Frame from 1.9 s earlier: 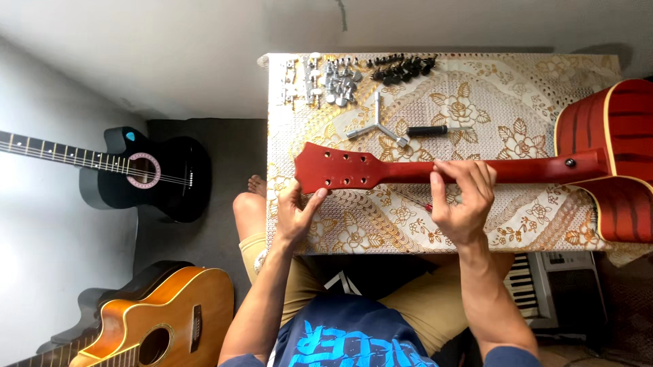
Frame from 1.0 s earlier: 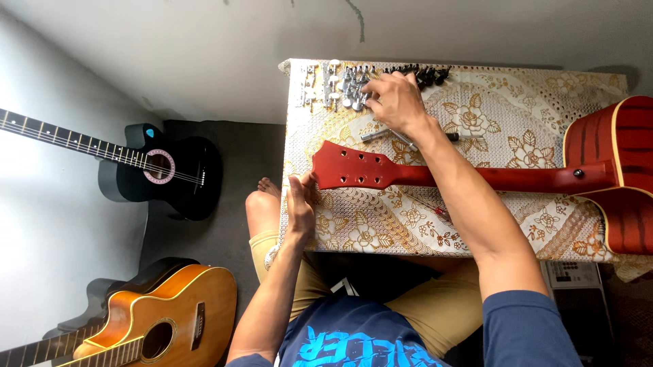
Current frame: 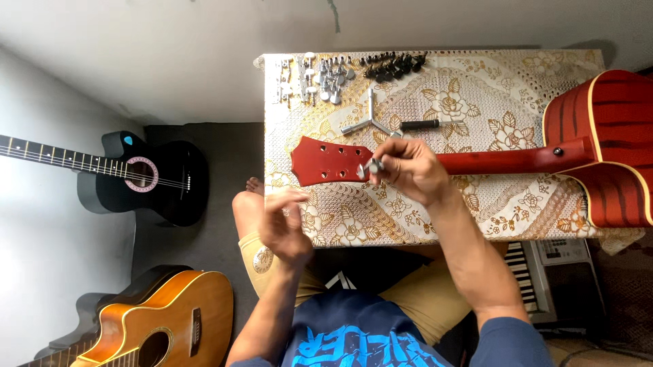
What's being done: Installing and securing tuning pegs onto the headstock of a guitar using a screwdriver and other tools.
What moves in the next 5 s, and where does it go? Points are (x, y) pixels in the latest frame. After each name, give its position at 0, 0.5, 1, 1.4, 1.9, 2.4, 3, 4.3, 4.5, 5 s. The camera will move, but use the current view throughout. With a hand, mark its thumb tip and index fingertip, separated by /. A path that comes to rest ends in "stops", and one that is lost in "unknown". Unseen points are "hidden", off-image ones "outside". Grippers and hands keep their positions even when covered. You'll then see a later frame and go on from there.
chrome tuning peg: (368, 168) (361, 211) (364, 209) (375, 182) (364, 173) stops
left hand: (295, 202)/(302, 196) (355, 223)/(356, 213) (360, 217)/(359, 209) (349, 202)/(352, 193) (353, 189)/(355, 181) (351, 187)/(355, 182) (352, 173)/(357, 179) (325, 196)/(326, 185) (324, 188)/(327, 186) (319, 185)/(322, 184)
right hand: (384, 157)/(378, 157) (368, 205)/(356, 197) (372, 210)/(368, 188) (381, 177)/(377, 170) (367, 169)/(366, 165) (366, 175)/(364, 168) (366, 178)/(363, 170) (392, 164)/(390, 159) (399, 158)/(396, 154) (374, 151)/(379, 149)

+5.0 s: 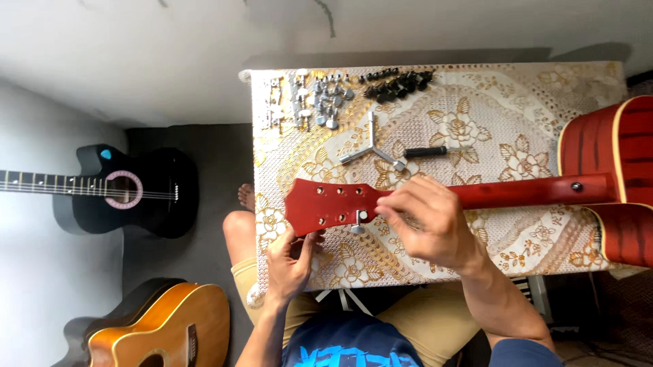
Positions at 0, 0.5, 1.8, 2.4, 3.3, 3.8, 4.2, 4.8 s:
chrome tuning peg: (332, 121) (332, 121) (332, 121) (331, 120) (344, 128) stops
left hand: (313, 234)/(317, 229) (312, 234)/(316, 228) (310, 233)/(314, 229) (311, 234)/(316, 229) (311, 234)/(315, 229) (311, 234)/(316, 229) (314, 239)/(320, 240) (388, 297)/(393, 291)
right hand: (375, 209)/(380, 208) (340, 119)/(339, 115) (338, 93)/(336, 87) (329, 109)/(335, 106) (333, 104)/(332, 108) (335, 105)/(337, 117) (369, 137)/(376, 141) (401, 311)/(401, 307)

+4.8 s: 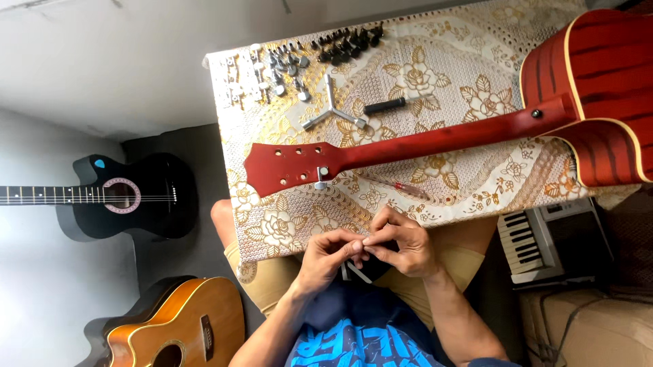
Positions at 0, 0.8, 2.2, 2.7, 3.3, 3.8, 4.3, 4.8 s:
red acoustic guitar: (499, 128) (498, 127) (460, 141) stops
small red-handled screwdriver: (397, 186) (397, 186) (403, 209) (380, 248) (366, 237) (348, 201) (310, 180) (306, 179)
tiny metal screw: (362, 246) hidden hidden (325, 237) (320, 224) (308, 191) (289, 180) (285, 181)
left hand: (361, 244)/(366, 238) (267, 198)/(270, 198) (305, 237)/(312, 233) (321, 236)/(326, 237) (316, 225)/(324, 223) (305, 214)/(310, 191) (292, 219)/(295, 182) (289, 221)/(293, 182)
right hand: (367, 250)/(365, 245) (413, 157)/(406, 135) (405, 216)/(405, 205) (387, 255)/(384, 248) (371, 243)/(366, 239) (352, 208)/(346, 203) (314, 182)/(317, 182) (310, 183)/(313, 182)

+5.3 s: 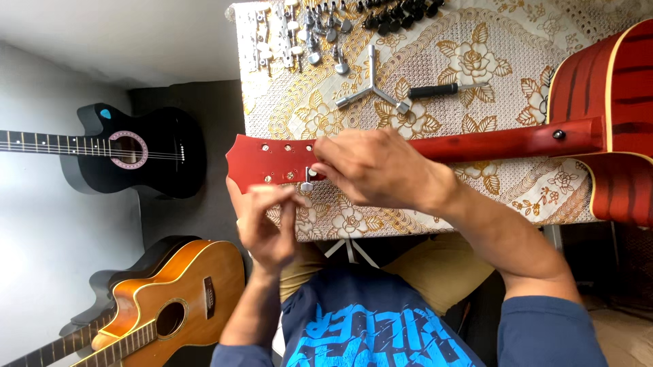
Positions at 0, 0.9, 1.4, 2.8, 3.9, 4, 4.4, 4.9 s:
small red-handled screwdriver: (313, 171) (322, 170) (326, 169) hidden hidden hidden hidden hidden
left hand: (298, 196)/(297, 190) (319, 168)/(318, 171) (317, 170)/(317, 171) (313, 182)/(310, 172) (315, 179)/(303, 176) (317, 176)/(312, 169) (319, 176)/(314, 162) (322, 176)/(315, 160)
right hand: (320, 165)/(321, 159) (320, 168)/(326, 160) (319, 172)/(335, 161) (310, 183)/(335, 164) (328, 173)/(329, 171) (325, 179)/(330, 174) (336, 177)/(344, 169) (330, 174)/(334, 163)

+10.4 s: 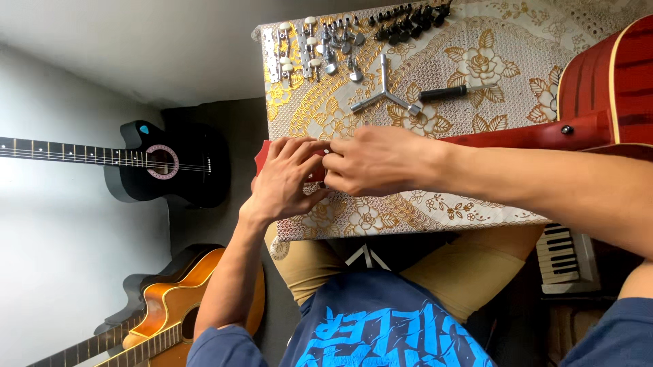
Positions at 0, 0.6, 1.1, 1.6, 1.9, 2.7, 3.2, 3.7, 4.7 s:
left hand: (328, 192)/(320, 173) (314, 184)/(319, 165) (315, 187)/(318, 164) (314, 187)/(320, 165) (317, 187)/(321, 164) (315, 185)/(319, 166) (317, 186)/(321, 166) (329, 193)/(324, 163) (326, 178)/(322, 173)
right hand: (341, 174)/(341, 169) (347, 171)/(346, 169) (343, 171)/(349, 169) (349, 166)/(358, 167) (351, 168)/(359, 171) (341, 162)/(353, 173) (348, 162)/(357, 170) (418, 179)/(417, 187) (428, 178)/(428, 189)

